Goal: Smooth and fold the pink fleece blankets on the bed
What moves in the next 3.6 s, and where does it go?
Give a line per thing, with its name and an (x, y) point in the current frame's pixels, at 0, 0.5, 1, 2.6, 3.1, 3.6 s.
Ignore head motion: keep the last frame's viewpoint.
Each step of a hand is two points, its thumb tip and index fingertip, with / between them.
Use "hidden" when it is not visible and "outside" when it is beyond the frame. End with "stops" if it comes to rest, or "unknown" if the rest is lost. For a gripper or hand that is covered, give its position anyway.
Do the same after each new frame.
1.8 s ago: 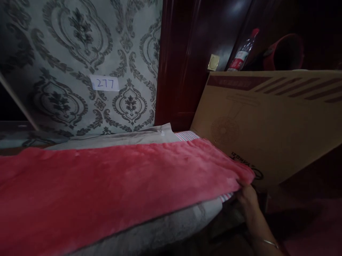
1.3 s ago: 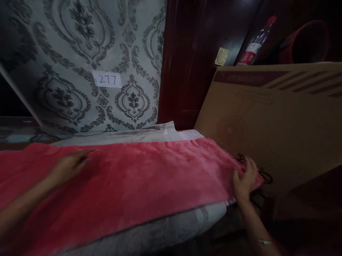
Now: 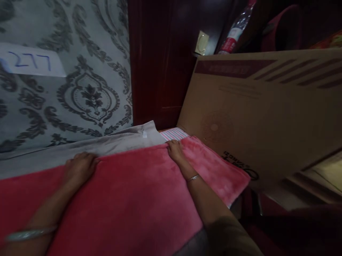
pink fleece blanket: (123, 203) (134, 190) (133, 188) (93, 217) (76, 228) (80, 225)
right hand: (168, 147)/(165, 144) (200, 145)/(200, 143) (203, 144)/(201, 141) (166, 157)/(163, 151) (170, 180)/(164, 176) (169, 184)/(163, 179)

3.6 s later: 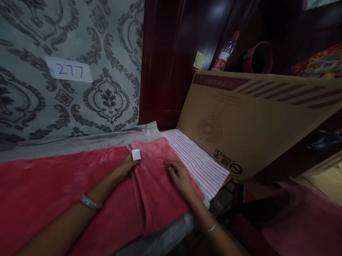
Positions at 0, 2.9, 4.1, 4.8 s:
pink fleece blanket: (102, 192) (141, 171) (139, 172) (125, 178)
left hand: (142, 162)/(142, 155) (142, 164)/(147, 159) (145, 168)/(148, 157) (156, 197)/(165, 180)
right hand: (169, 169)/(163, 166) (186, 139)/(190, 135) (189, 133)/(190, 130) (182, 175)/(183, 163)

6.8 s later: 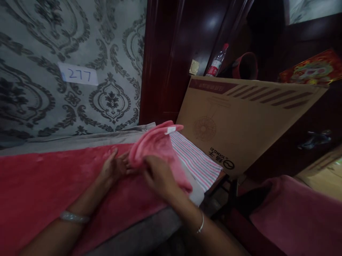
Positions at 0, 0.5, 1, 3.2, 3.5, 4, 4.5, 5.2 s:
pink fleece blanket: (91, 185) (86, 191) (72, 201) (50, 210) (51, 213) (41, 211) stops
left hand: (122, 149)/(134, 152) (130, 166)/(126, 154) (94, 176)/(90, 155) unknown
right hand: (143, 169)/(138, 164) (162, 190)/(160, 180) (169, 190)/(169, 177) (163, 193)/(162, 178) (165, 183)/(164, 171) (135, 150)/(131, 146) (132, 157)/(129, 152) (130, 158)/(128, 152)

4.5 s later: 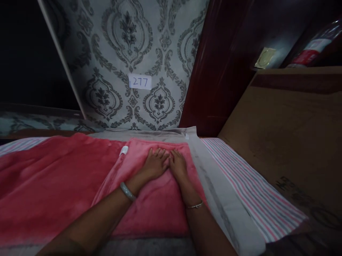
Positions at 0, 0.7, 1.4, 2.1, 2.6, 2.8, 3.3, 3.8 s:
left hand: (167, 162)/(167, 153) (144, 149)/(140, 142) (166, 153)/(163, 145) (160, 148)/(161, 142) (156, 157)/(155, 147) (176, 187)/(177, 169) (142, 186)/(143, 169) (127, 184)/(128, 167)
right hand: (170, 156)/(168, 151) (169, 157)/(167, 151) (187, 165)/(184, 154) (184, 166)/(183, 156) (186, 166)/(183, 156) (184, 166)/(184, 155) (179, 182)/(178, 169) (179, 182)/(179, 169)

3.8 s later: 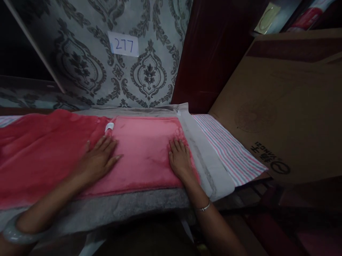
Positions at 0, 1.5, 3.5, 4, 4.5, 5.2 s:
pink fleece blanket: (99, 156) (99, 156) (99, 156) (94, 168) (107, 166) (125, 156)
left hand: (121, 155)/(120, 142) (159, 135)/(158, 128) (46, 155)/(44, 145) outside outside (141, 172)/(154, 161)
right hand: (170, 151)/(170, 141) (163, 137)/(162, 130) (166, 129)/(170, 125) (166, 129)/(170, 125) (166, 128)/(169, 124) (169, 126)/(166, 123)

